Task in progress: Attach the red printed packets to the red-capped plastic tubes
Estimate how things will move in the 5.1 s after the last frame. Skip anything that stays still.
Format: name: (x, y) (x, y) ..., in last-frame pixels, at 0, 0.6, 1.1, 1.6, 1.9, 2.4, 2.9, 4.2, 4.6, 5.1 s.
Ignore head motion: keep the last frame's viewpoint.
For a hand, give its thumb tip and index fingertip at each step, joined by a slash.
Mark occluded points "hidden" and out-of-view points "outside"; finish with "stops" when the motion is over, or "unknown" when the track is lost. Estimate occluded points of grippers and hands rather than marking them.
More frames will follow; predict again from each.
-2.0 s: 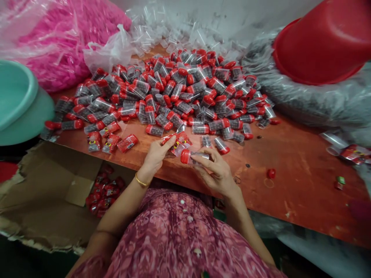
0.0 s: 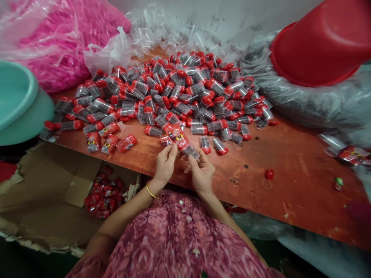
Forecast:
red printed packet: (180, 140) (183, 139) (182, 144) (182, 140) (187, 139) (188, 140) (193, 145) (188, 154) stops
left hand: (178, 145)/(182, 152) (185, 150)/(182, 150) (185, 141)/(184, 141) (186, 148)/(189, 153) (195, 154)/(195, 150) (194, 149)/(190, 156) (199, 153)/(198, 148) (193, 160)/(188, 157) (190, 161)/(189, 155) (189, 161)/(188, 154)
right hand: (188, 155)/(190, 149) (189, 158)/(189, 154) (187, 160)/(183, 158) (191, 159)/(186, 161) (197, 156)/(189, 160) (195, 159)/(192, 159) (202, 156)/(193, 170) (197, 160)/(192, 160) stops

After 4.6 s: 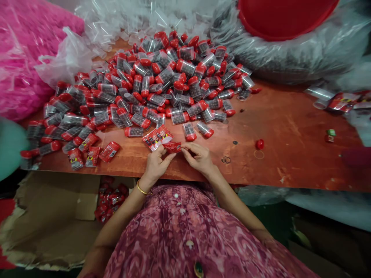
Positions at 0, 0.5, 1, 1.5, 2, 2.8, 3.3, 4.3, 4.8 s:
red printed packet: (173, 147) (172, 148) (172, 148) (171, 148) (174, 150) (178, 152) (178, 150) stops
left hand: (176, 154)/(174, 148) (175, 154)/(174, 147) (175, 156)/(174, 152) (176, 157)/(176, 151) (176, 159)/(177, 154) (174, 159)/(178, 149) (169, 158)/(170, 155) stops
right hand: (182, 150)/(177, 149) (183, 150)/(178, 151) (182, 153)/(178, 153) (182, 153)/(180, 155) (179, 159)/(175, 149) (173, 160)/(172, 155) stops

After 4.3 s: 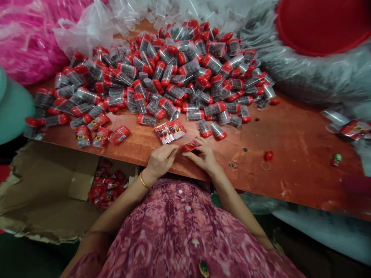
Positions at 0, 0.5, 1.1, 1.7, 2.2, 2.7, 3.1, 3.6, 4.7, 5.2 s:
left hand: (177, 151)/(180, 149) (179, 150)/(181, 149) (179, 152)/(179, 153) (187, 150)/(190, 143) (186, 152)/(187, 144) (185, 153)/(187, 143) (182, 154)/(187, 145) (187, 158)/(182, 139) (185, 152)/(187, 141) (185, 156)/(190, 146)
right hand: (182, 154)/(183, 151) (183, 153)/(183, 151) (183, 154)/(182, 150) (188, 151)/(184, 146) (191, 149)/(186, 148) (186, 152)/(183, 148) (184, 154)/(183, 148) (183, 149)/(186, 150) (190, 148)/(188, 150) (192, 151)/(189, 151)

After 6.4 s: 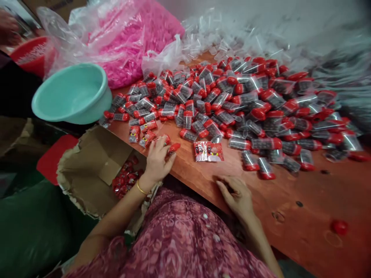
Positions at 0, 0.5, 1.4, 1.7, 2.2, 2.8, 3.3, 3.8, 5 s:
red-capped plastic tube: (172, 149) (160, 137) (153, 139) stops
red printed packet: (172, 149) (160, 137) (153, 139) stops
red-capped plastic tube: (250, 161) (250, 161) (250, 161) (250, 161) (250, 161) (246, 160) (237, 169) (235, 177) (235, 161)
red printed packet: hidden hidden (220, 148) (220, 151) (223, 159) (218, 153) (217, 154) (220, 162) (226, 144)
tube in red printed wrapper: (147, 139) (135, 144) hidden hidden hidden hidden hidden hidden hidden
tube in red printed wrapper: (148, 127) (142, 127) (135, 129) stops
left hand: (176, 155)/(175, 149) (158, 141)/(160, 135) (210, 160)/(210, 150) (221, 151)/(219, 153) (226, 160)/(221, 162) (220, 146)/(213, 150) (218, 150)/(212, 155) (223, 157)/(215, 160) (220, 142)/(218, 148)
right hand: (218, 182)/(215, 178) (217, 179)/(213, 176) (227, 153)/(227, 161) (227, 159)/(222, 162) (228, 161)/(221, 169) (251, 158)/(240, 153) (237, 176)/(241, 168) (233, 185)/(235, 173) (228, 165)/(238, 154)

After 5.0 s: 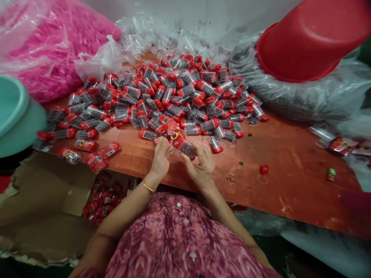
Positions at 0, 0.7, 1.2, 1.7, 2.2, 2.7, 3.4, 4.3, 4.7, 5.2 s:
red-capped plastic tube: (186, 148) (190, 145) (186, 147) (182, 146) (169, 143) (108, 152) (99, 163) stops
red printed packet: (174, 135) (179, 130) (173, 130) (174, 137) (166, 141) (108, 152) (99, 163) stops
red-capped plastic tube: (215, 144) (215, 144) (215, 144) (215, 144) (215, 144) (214, 141) (189, 152) (178, 153) stops
red printed packet: hidden hidden hidden hidden hidden hidden (167, 140) (174, 139) (177, 140) (166, 139)
tube in red printed wrapper: (96, 162) (96, 162) (96, 162) (96, 162) (96, 162) (94, 158) (82, 159) stops
left hand: (168, 135)/(171, 141) (182, 141)/(188, 142) (185, 141)/(191, 143) (187, 142)/(188, 146) (181, 144)/(187, 145) (121, 158)/(117, 165) (169, 149)/(170, 142) (173, 142)/(168, 132) (178, 141)/(177, 143) (165, 134)/(164, 139)
right hand: (183, 153)/(187, 141) (184, 152)/(190, 141) (183, 152)/(188, 141) (180, 154)/(184, 141) (179, 150)/(179, 159) (211, 142)/(210, 140) (195, 149)/(193, 146) (180, 141)/(176, 149) (180, 142)/(175, 149) (186, 156)/(183, 148)

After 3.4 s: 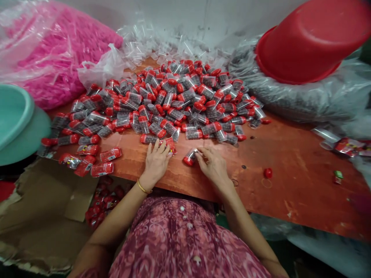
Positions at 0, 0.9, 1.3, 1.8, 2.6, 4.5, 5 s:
red-capped plastic tube: (191, 157) (180, 158) (181, 158) (181, 159) (195, 163) (179, 160) (183, 153)
red printed packet: (169, 144) (176, 144) (179, 146) (168, 144) (176, 149) (170, 150) (181, 150)
left hand: (171, 154)/(172, 147) (175, 148)/(170, 137) (180, 147)/(179, 148) (167, 140)/(166, 144) (178, 146)/(176, 149) (189, 154)/(188, 156) (194, 159)/(191, 167)
right hand: (197, 153)/(195, 151) (182, 146)/(178, 154) (182, 147)/(177, 154) (188, 161)/(185, 153) (199, 170)/(198, 158) (188, 164)/(184, 176) (192, 161)/(184, 174)

